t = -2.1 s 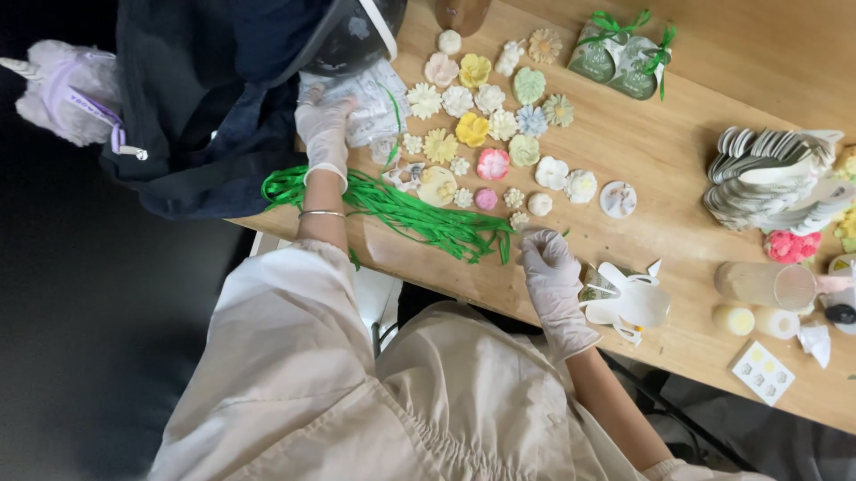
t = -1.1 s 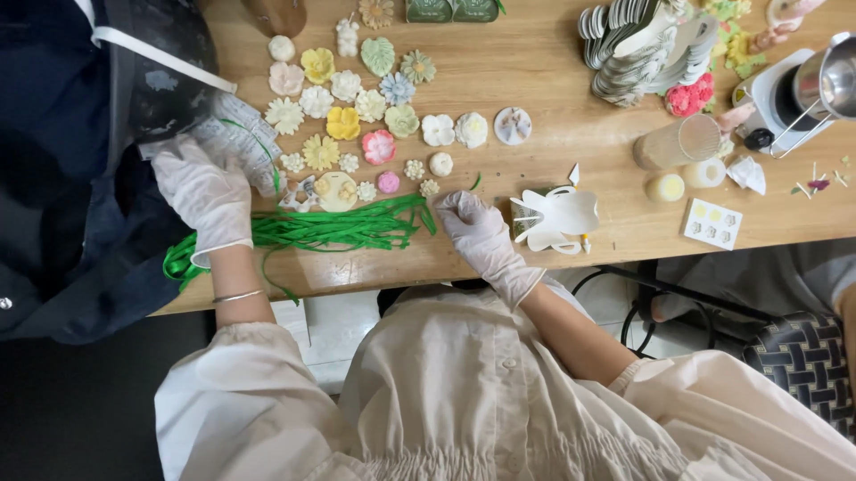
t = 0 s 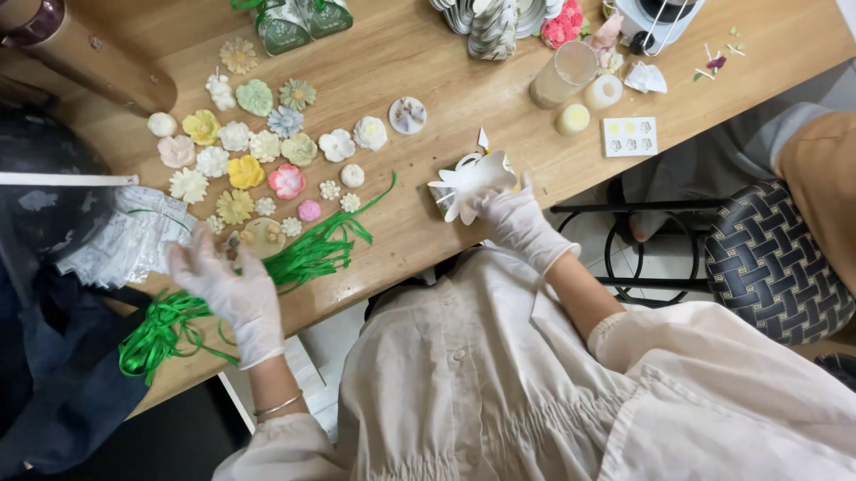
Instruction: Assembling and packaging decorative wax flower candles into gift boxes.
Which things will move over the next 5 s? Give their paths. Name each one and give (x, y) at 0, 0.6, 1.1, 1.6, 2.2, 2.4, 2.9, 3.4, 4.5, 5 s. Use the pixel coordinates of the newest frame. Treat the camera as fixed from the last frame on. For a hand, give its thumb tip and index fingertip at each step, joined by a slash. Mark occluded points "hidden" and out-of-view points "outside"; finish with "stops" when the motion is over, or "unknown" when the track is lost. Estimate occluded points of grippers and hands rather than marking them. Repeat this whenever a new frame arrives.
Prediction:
unfolded green and white paper gift box: (473, 184) outside outside outside outside outside outside hidden hidden hidden
green leaf-patterned gift box: (325, 15) (325, 15) (325, 15) (325, 15) (325, 15) (325, 15) (325, 15) outside (437, 178) (447, 184)
green ribbon: outside outside outside outside outside outside outside outside (433, 166) (444, 165)
left hand: (240, 245)/(202, 227) (321, 203)/(296, 175) (536, 0)/outside (535, 32)/(531, 3) (517, 52)/(514, 22) (507, 61)/(515, 21) (507, 28)/(507, 10) outside (431, 176)/(427, 140) (441, 182)/(432, 147)
right hand: (488, 218)/(472, 204) (595, 41)/(597, 10) outside outside outside outside outside (494, 78)/(478, 77) (437, 183)/(439, 160) (453, 158)/(453, 161)

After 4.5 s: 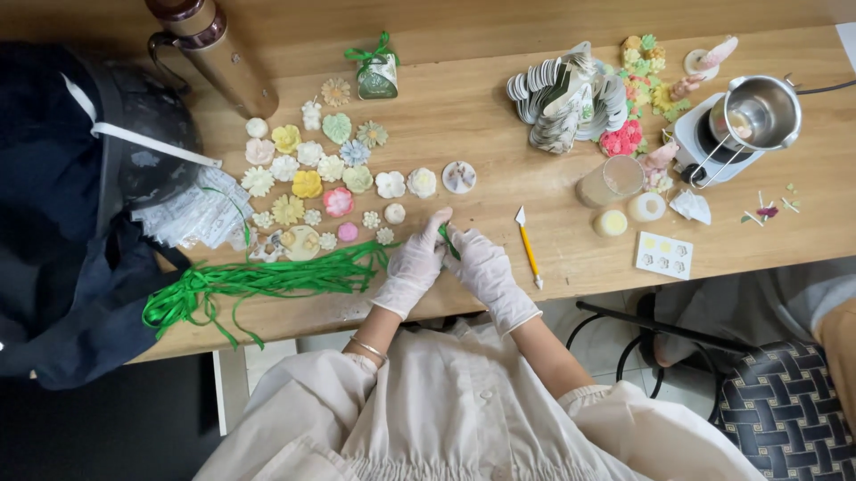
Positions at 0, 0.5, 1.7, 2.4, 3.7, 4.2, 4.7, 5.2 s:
green leaf-patterned gift box: (448, 249) (457, 257) (458, 254) (458, 246) hidden (414, 235) stops
green ribbon: (447, 238) (457, 240) (467, 239) (461, 225) (465, 225) (361, 273) (265, 269) (267, 260)
left hand: (443, 247)/(446, 213) (451, 254)/(450, 220) (450, 247)/(445, 239) (459, 247)/(454, 238) (446, 239)/(426, 196) (321, 285)/(315, 278) (185, 299)/(172, 300) (184, 278)/(165, 279)
right hand: (446, 255)/(453, 234) (467, 235)/(467, 238) (489, 223)/(509, 203) (462, 237)/(468, 230) (477, 211)/(477, 212) (421, 268)/(416, 263) (352, 248)/(354, 246) (351, 244)/(351, 234)

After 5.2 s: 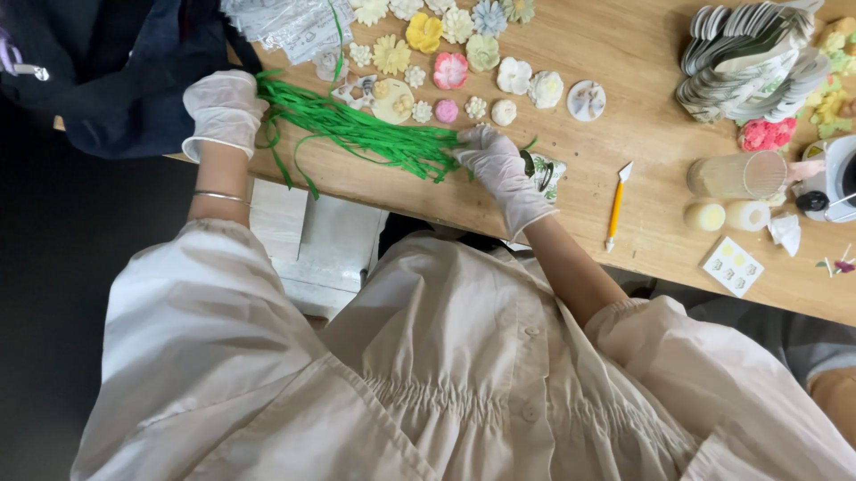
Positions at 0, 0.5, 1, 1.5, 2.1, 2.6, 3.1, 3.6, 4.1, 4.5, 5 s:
green leaf-patterned gift box: (543, 175) (543, 175) (556, 182) (565, 185) (562, 195) (577, 203) (593, 208) (612, 199) (739, 242) stops
small clear printed plastic bag: hidden hidden hidden hidden hidden hidden hidden (558, 187) (618, 163) (606, 166) (593, 184)
pale yellow daisy wax candle: hidden hidden hidden hidden hidden hidden hidden (550, 188) (601, 165) (593, 168) (567, 182)
left hand: (264, 105)/(244, 97) (471, 136)/(450, 77) (538, 219)/(539, 147) (546, 207)/(555, 154) (547, 191)/(537, 162) (549, 185)/(540, 164) (549, 199)/(533, 172) (544, 194)/(526, 172) (566, 158)/(557, 130) (569, 165)/(565, 144) (552, 174)/(553, 165)
right hand: (459, 154)/(462, 142) (588, 161)/(595, 137) (537, 191)/(557, 152) (558, 184)/(565, 169) (555, 180)/(554, 184) (560, 183)/(555, 188) (550, 196)/(558, 175) (529, 202)/(561, 179) (596, 173)/(599, 158) (635, 169)/(602, 150) (616, 185)/(603, 170)

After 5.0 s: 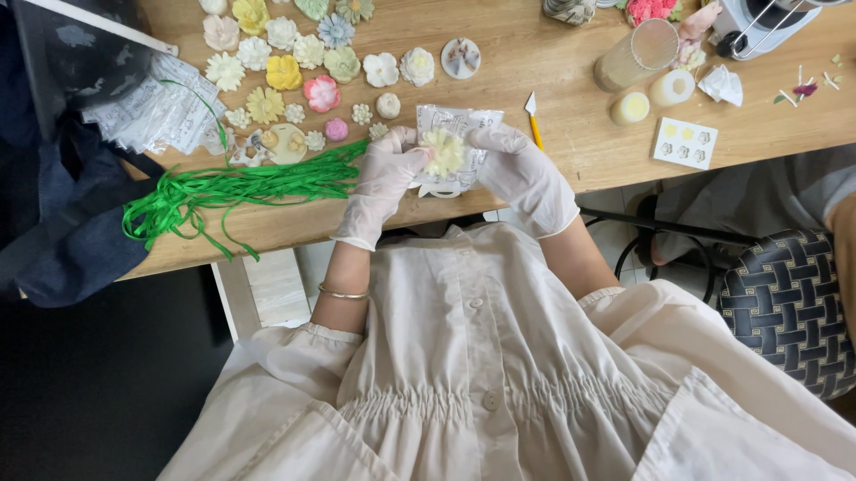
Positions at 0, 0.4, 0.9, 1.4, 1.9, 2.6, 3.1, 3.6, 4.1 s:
small clear printed plastic bag: (455, 144) (454, 151) (429, 125) (447, 124) (447, 127) (362, 144) (348, 148) stops
pale yellow daisy wax candle: (443, 151) (441, 154) (415, 138) (438, 138) (446, 142) (471, 110) (450, 119) (438, 120) (430, 125)
left hand: (430, 149)/(429, 141) (428, 149)/(429, 144) (406, 138)/(403, 129) (424, 141)/(420, 120) (429, 142)/(425, 122) (351, 157)/(312, 127) (466, 155)/(426, 72) (456, 148)/(427, 87) (457, 151)/(426, 94)
right hand: (479, 135)/(464, 126) (471, 143)/(455, 129) (489, 126)/(491, 117) (476, 135)/(468, 124) (467, 147)/(455, 136) (499, 110)/(498, 114) (479, 114)/(471, 93) (463, 120)/(462, 97) (459, 137)/(456, 124)

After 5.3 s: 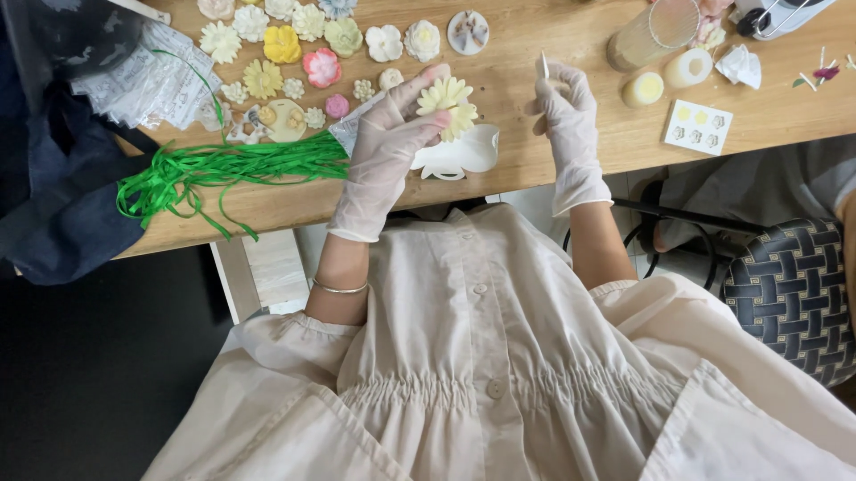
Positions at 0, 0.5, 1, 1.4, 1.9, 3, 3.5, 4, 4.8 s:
pale yellow daisy wax candle: (447, 107) (450, 101) (442, 88) (424, 81) (431, 85) (463, 81) (456, 97) (487, 89) (542, 65)
yellow sculpting tool with white tips: (544, 77) (527, 74) (542, 101) (553, 99) (571, 122) stops
left hand: (445, 119)/(439, 71) (446, 113)/(436, 71) (402, 96)/(425, 80) (386, 85)/(444, 87) (404, 97)/(444, 100) (478, 124)/(401, 36) (487, 128)/(454, 56) (508, 108)/(486, 59) (546, 86)/(540, 46)
right hand: (539, 88)/(546, 79) (527, 78)/(518, 64) (536, 115)/(543, 103) (533, 97)/(561, 84) (452, 86)/(439, 48) (502, 71)/(486, 70) (487, 92)/(474, 60) (542, 100)/(520, 85) (568, 86)/(560, 48)

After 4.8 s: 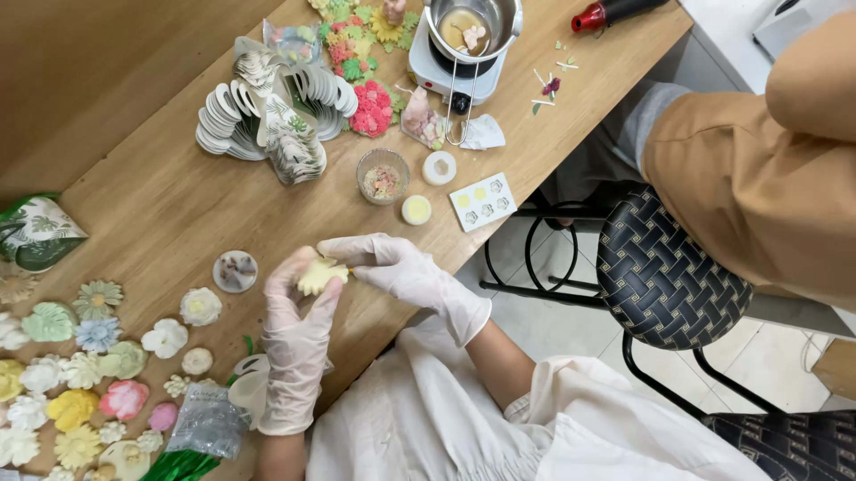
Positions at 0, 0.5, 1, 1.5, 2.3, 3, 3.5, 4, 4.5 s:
pale yellow daisy wax candle: (322, 275) (326, 300) (307, 336) (315, 337) (310, 363) (312, 357) (311, 338) (363, 240) (367, 242)
left hand: (338, 286)/(311, 261) (357, 311)/(287, 281) (357, 344)/(265, 332) (349, 360)/(272, 341) (279, 397)/(269, 392) (278, 373)/(293, 352) (303, 350)/(292, 320) (355, 246)/(345, 233) (363, 252)/(345, 241)
right hand: (355, 276)/(329, 250) (366, 305)/(336, 253) (349, 335)/(315, 284) (333, 351)/(316, 303) (329, 366)/(326, 376) (339, 347)/(322, 354) (348, 339)/(365, 344) (450, 274)/(461, 269) (510, 213)/(517, 215)

